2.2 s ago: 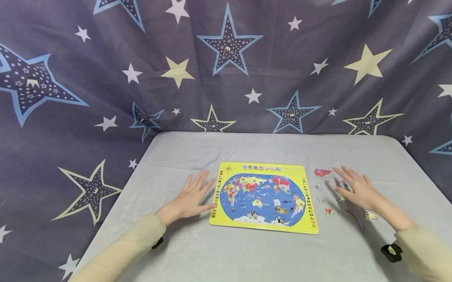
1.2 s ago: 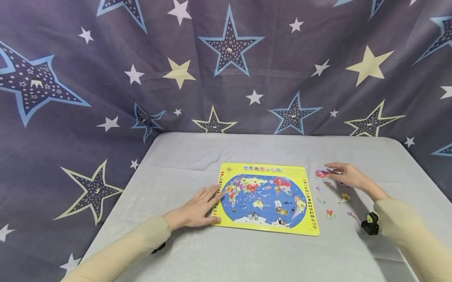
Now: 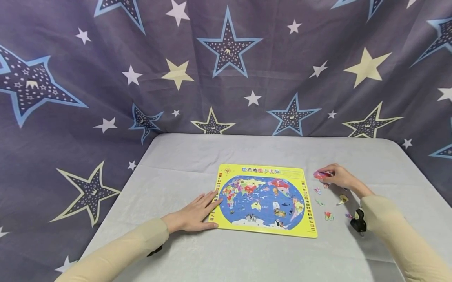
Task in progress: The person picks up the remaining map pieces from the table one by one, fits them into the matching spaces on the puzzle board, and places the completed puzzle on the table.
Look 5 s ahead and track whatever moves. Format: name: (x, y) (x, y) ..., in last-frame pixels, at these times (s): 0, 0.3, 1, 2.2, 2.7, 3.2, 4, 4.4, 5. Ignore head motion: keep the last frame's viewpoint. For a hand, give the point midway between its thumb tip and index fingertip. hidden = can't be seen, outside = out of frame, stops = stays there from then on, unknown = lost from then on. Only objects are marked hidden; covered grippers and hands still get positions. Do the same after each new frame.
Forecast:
red map puzzle piece: (322, 175) (322, 175) (322, 176) (318, 170) (306, 172) (294, 176) (283, 182) stops
right hand: (314, 175) (314, 175) (317, 175) (317, 168) (305, 169) (293, 174) (281, 179) (279, 180) (277, 181)

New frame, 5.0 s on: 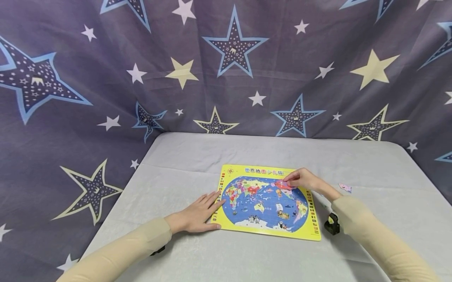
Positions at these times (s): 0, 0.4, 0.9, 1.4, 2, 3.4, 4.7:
right hand: (281, 182) (279, 184) (278, 184) (279, 184) (280, 183) (314, 180) (339, 184)

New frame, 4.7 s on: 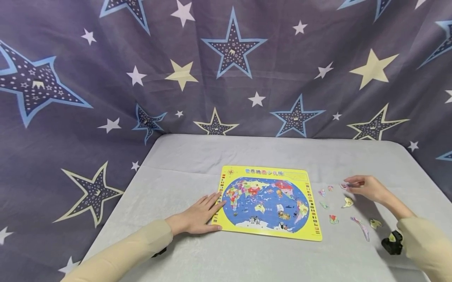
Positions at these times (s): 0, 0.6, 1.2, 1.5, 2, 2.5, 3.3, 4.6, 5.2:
pale pink map puzzle piece: (346, 186) (346, 187) (346, 187) (346, 187) (346, 187) (345, 186) (338, 182) (306, 184) (293, 187)
right hand: (340, 184) (341, 186) (340, 187) (340, 188) (340, 188) (341, 184) (335, 179) (302, 181) (291, 184)

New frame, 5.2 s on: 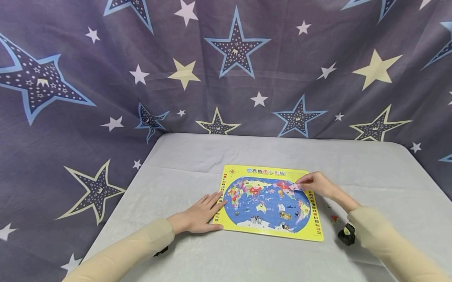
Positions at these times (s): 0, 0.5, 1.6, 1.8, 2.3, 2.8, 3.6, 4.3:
right hand: (293, 184) (288, 186) stops

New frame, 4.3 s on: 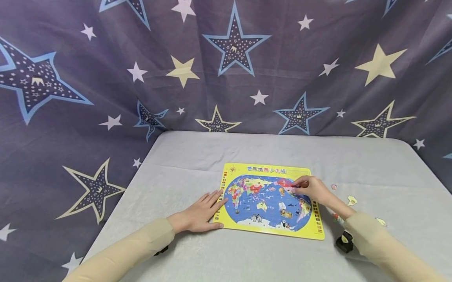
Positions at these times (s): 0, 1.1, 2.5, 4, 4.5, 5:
right hand: (287, 187) (309, 187) (319, 203) (319, 203) (319, 202) (315, 200)

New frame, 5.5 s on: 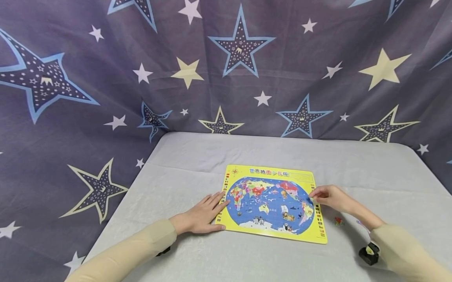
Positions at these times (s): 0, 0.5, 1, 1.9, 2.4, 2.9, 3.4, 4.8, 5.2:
small green map puzzle piece: (313, 199) (304, 197) (300, 196) (294, 196) stops
right hand: (306, 198) (299, 196) (294, 195) stops

